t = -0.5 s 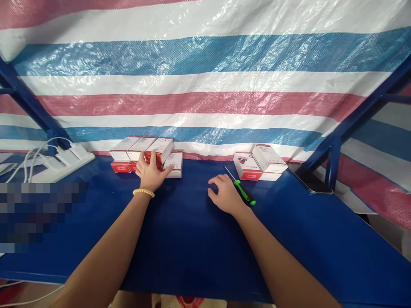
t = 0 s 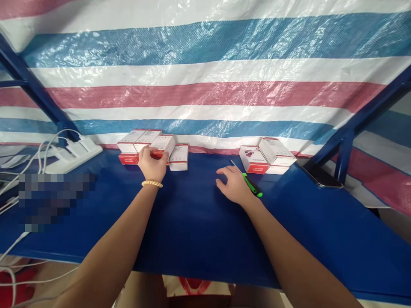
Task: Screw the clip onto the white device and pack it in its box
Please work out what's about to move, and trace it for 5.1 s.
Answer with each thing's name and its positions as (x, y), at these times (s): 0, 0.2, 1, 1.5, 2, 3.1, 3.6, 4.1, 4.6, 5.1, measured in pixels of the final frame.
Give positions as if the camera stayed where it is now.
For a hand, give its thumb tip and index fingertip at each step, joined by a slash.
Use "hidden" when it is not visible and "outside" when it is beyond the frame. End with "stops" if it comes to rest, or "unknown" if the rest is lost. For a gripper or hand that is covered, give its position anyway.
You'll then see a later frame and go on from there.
red and white product box: (161, 146) (186, 152) (208, 174) (199, 179) (200, 178) (202, 179) (199, 171) (194, 174) (194, 173) (198, 179)
left hand: (166, 152)/(157, 151) (182, 161)/(173, 153) (214, 192)/(203, 161) (203, 187)/(207, 168) (205, 194)/(208, 165) (203, 187)/(206, 165) (203, 185)/(201, 163) (202, 186)/(198, 163) (202, 188)/(196, 156) (206, 189)/(207, 164)
right hand: (218, 179)/(216, 174) (215, 178)/(221, 159) (204, 192)/(203, 173) (208, 186)/(211, 166) (210, 193)/(208, 168) (215, 178)/(215, 190) (222, 168)/(223, 161) (212, 190)/(208, 171) (209, 182)/(209, 172) (211, 180)/(209, 170)

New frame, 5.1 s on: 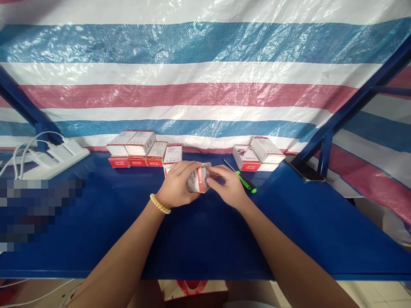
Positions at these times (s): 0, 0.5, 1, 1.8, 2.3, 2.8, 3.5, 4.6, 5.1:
red and white product box: (195, 180) (191, 182) (182, 177) (144, 179) stops
white plastic device: hidden hidden (207, 178) (200, 171) (202, 173) (199, 177) (185, 171) (207, 179) (211, 181)
left hand: (202, 189)/(202, 164) (202, 192)/(206, 167) (194, 188)/(195, 163) (202, 171)/(191, 160) (207, 183)/(200, 159) (197, 183)/(201, 164) (190, 178)/(189, 162) (201, 186)/(204, 168) (209, 195)/(206, 166)
right hand: (207, 180)/(205, 170) (204, 187)/(201, 172) (213, 185)/(217, 172) (209, 183)/(211, 170) (202, 195)/(201, 179) (214, 169)/(217, 177) (258, 153)/(253, 163) (200, 186)/(206, 170) (205, 182)/(220, 166)

